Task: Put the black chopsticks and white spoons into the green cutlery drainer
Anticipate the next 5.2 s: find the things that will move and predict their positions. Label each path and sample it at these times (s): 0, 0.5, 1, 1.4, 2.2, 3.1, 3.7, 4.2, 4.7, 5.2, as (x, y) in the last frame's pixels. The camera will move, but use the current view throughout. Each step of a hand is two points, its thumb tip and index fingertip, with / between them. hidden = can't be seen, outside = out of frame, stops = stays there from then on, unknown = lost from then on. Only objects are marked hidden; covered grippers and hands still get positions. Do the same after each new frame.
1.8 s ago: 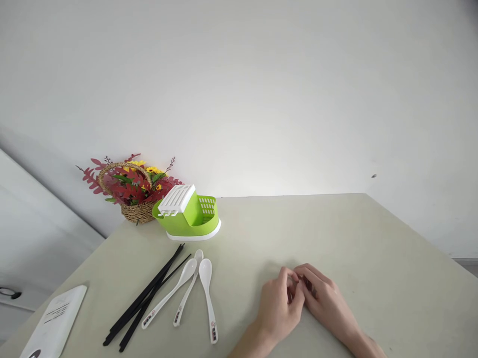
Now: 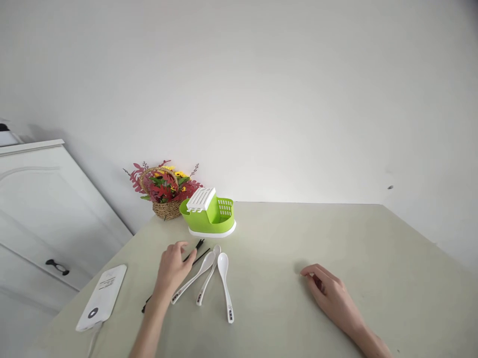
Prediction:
bunch of white spoons: (210, 275) (210, 275) (210, 275) (210, 275) (210, 275) (212, 265) (218, 259) (312, 284) (319, 293) (326, 301)
pair of black chopsticks: (192, 255) (182, 264) (170, 254) (263, 278) (275, 281) (268, 291) stops
pair of black chopsticks: (193, 253) (182, 265) (170, 254) (263, 278) (279, 284) (272, 294) stops
pair of black chopsticks: (197, 259) (183, 266) (170, 254) (262, 278) (286, 290) (276, 300) stops
left hand: (196, 251)/(190, 247) (174, 275)/(174, 274) (166, 268)/(167, 268) (248, 292)/(250, 291) (262, 294)/(256, 272) (214, 275)/(199, 258) (212, 269)/(208, 276) (298, 298)/(297, 301) unknown
right hand: (308, 277)/(304, 279) (308, 277)/(303, 279) (308, 276)/(302, 278) (310, 273)/(303, 274) (310, 273)/(303, 273) (310, 272)/(303, 273) (311, 271)/(304, 273) (343, 263)/(338, 259) (350, 259)/(346, 257) (348, 260)/(344, 257)

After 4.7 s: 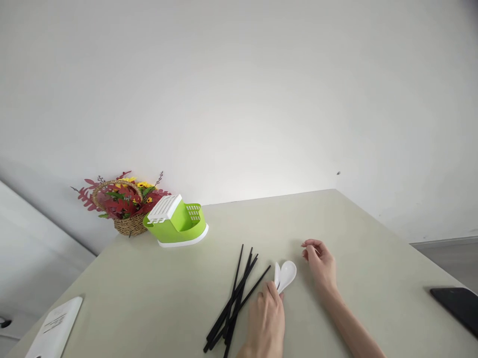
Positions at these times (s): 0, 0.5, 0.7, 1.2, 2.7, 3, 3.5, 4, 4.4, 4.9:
green cutlery drainer: (178, 224) (178, 224) (178, 224) (179, 224) (264, 220) stops
bunch of white spoons: (284, 285) (291, 292) (292, 293) (286, 301) stops
right hand: (308, 248)/(305, 246) (306, 249)/(304, 247) (306, 251)/(303, 247) (306, 251)/(304, 248) (302, 250)/(300, 250) (299, 253)/(298, 252) (297, 257)/(297, 257) stops

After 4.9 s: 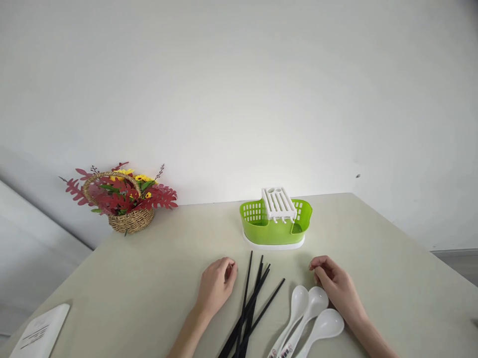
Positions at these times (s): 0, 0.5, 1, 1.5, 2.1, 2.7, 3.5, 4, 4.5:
pair of black chopsticks: (246, 305) (246, 305) (246, 305) (246, 305) (242, 307) (247, 303) (245, 305) (241, 303) (234, 293)
left hand: (235, 266)/(235, 273) (235, 266)/(235, 272) (235, 266)/(235, 272) (240, 269)/(233, 286) (246, 281)/(235, 297) (253, 295)/(245, 303) (252, 301)/(244, 302) (249, 294)/(244, 295) (237, 289)/(235, 290)

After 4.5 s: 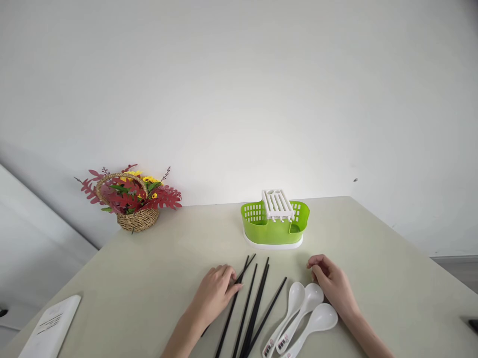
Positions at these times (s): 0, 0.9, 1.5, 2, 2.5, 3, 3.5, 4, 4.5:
pair of black chopsticks: (235, 288) (227, 247) (253, 258) (257, 256) (260, 254) (261, 254) (244, 236) (230, 189) (258, 197)
left hand: (238, 284)/(236, 285) (230, 251)/(232, 247) (246, 249)/(243, 248) (253, 252)/(250, 253) (257, 253)/(258, 254) (254, 251)/(255, 255) (236, 233)/(236, 235) (232, 190)/(230, 191) (264, 192)/(259, 198)
right hand: (313, 267)/(310, 267) (313, 267)/(310, 266) (304, 264)/(298, 264) (295, 269)/(288, 263) (304, 262)/(298, 261) (305, 261)/(299, 261) (303, 264)/(297, 258) (304, 260)/(298, 257) (303, 259)/(298, 257)

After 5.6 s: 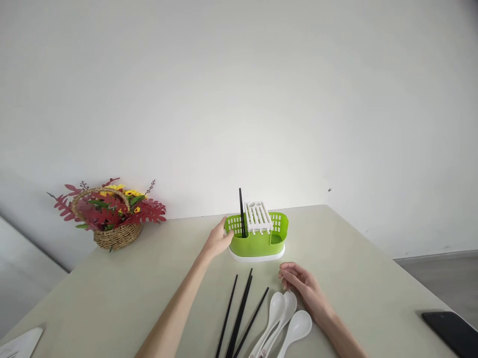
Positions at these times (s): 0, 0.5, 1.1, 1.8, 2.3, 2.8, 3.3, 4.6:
pair of black chopsticks: (240, 313) (240, 313) (237, 308) (232, 298) (230, 267) (242, 264) (246, 267) (245, 267)
left hand: (233, 230)/(231, 217) (230, 274)/(229, 270) (231, 325)/(232, 328) (229, 299)/(232, 311) (232, 262)/(236, 266) (241, 260)/(244, 260) (254, 267)/(257, 273) (244, 263)/(248, 265)
right hand: (284, 270)/(279, 270) (284, 272)/(279, 272) (284, 272)/(280, 272) (284, 272)/(280, 271) (284, 275)/(279, 278) (276, 292)/(269, 275) (277, 282)/(267, 277) (280, 280)/(272, 276)

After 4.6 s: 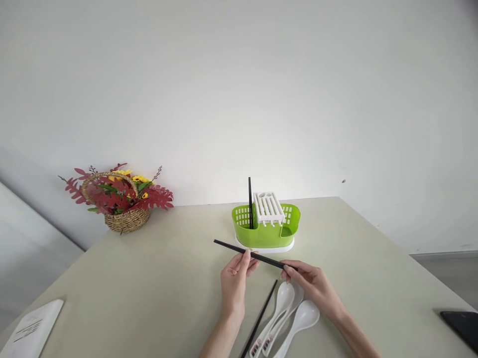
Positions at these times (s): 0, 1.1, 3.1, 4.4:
pair of black chopsticks: (252, 255) (237, 199) (249, 203) (249, 203)
pair of black chopsticks: (259, 319) (259, 319) hidden (230, 287)
left hand: (252, 251)/(254, 252) (242, 192)/(238, 196) unknown
right hand: (288, 269)/(278, 264) (292, 263)/(285, 260) (294, 261)/(289, 261) (297, 261)/(290, 261)

